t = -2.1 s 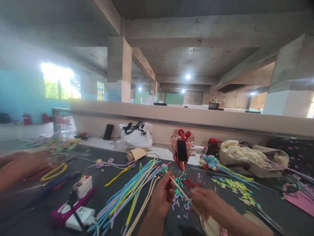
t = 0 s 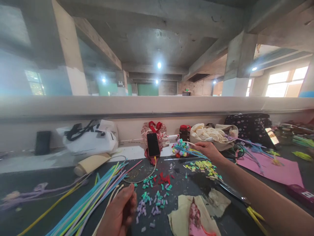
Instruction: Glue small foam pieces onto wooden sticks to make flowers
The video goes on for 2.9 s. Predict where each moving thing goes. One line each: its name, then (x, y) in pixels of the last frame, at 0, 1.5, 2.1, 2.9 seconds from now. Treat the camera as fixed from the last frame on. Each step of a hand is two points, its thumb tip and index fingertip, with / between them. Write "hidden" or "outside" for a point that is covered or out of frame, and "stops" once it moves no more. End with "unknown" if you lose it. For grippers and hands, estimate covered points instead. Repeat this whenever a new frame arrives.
pink hot glue gun: (197, 223) (197, 223) (197, 223) outside
cream stem with purple and teal flower head: (197, 147) (194, 161) (191, 171) (198, 176)
left hand: (137, 185)/(134, 200) (170, 202)/(170, 216) (172, 203)/(172, 219) (172, 206)/(171, 222)
right hand: (193, 146)/(191, 150) (190, 162)/(189, 159) (190, 169)/(188, 166) outside/(204, 221)

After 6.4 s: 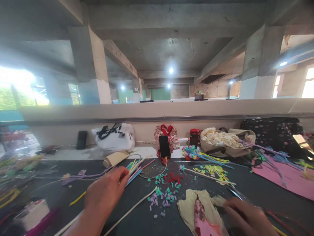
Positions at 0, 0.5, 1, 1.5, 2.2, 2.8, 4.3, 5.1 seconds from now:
cream stem with purple and teal flower head: (205, 176) (197, 171) (182, 173) (175, 180) (177, 181) (182, 181) (186, 177) (189, 175)
cream pipe cleaner stem: (130, 210) (152, 186) (124, 211) stops
cream pipe cleaner stem: (93, 202) (106, 206) (118, 211) stops
left hand: (128, 176)/(128, 179) (153, 183)/(154, 182) (175, 183)/(169, 172) (169, 180)/(164, 170) (167, 181)/(164, 178) (169, 184)/(164, 172) (172, 194)/(164, 172) (175, 195)/(163, 169)

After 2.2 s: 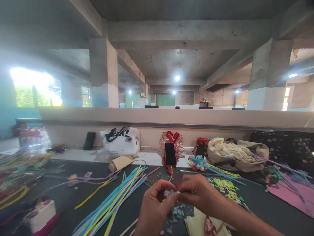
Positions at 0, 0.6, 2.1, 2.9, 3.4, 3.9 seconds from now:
cream stem with purple and teal flower head: (191, 195) (197, 195) (201, 192) (205, 189) (221, 186) (216, 176)
left hand: (180, 194)/(175, 190) (181, 197)/(174, 183) (184, 209)/(174, 183) (187, 210)/(173, 180) unknown
right hand: (177, 197)/(182, 203) (179, 192)/(182, 199) (186, 196)/(184, 197) (191, 189)/(189, 193) (208, 167)/(202, 176) (205, 160)/(203, 168)

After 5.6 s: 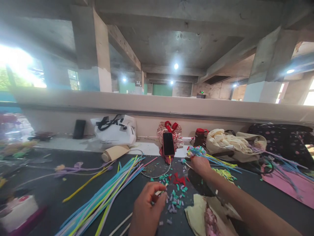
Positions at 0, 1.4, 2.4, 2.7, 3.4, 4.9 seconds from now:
cream stem with purple and teal flower head: (202, 178) (211, 181) stops
cream pipe cleaner stem: (129, 227) (128, 223) outside outside outside outside
cream pipe cleaner stem: (123, 223) (125, 205) (136, 223) stops
left hand: (166, 193)/(167, 191) (125, 206)/(127, 206) outside (128, 215)/(132, 209) (158, 184)/(162, 186) (180, 226)/(172, 228)
right hand: (192, 164)/(192, 160) outside (179, 206)/(177, 217) (174, 214)/(171, 227) (170, 221)/outside (177, 214)/(176, 221)

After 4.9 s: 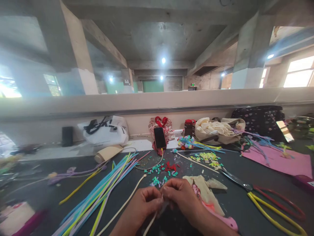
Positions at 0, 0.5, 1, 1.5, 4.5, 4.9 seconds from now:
pink hot glue gun: (207, 206) (207, 206) (207, 206) (205, 209) hidden (192, 203)
cream pipe cleaner stem: (154, 216) (154, 216) (148, 217) (168, 214) (144, 204) (142, 208)
left hand: (165, 199)/(161, 203) (168, 202)/(164, 199) (165, 192)/(160, 197) (187, 195)/(185, 200) (154, 176)/(155, 179) (152, 175)/(154, 178)
right hand: (164, 191)/(163, 197) (163, 190)/(163, 197) (195, 185)/(193, 191) (218, 222)/(211, 214) unknown

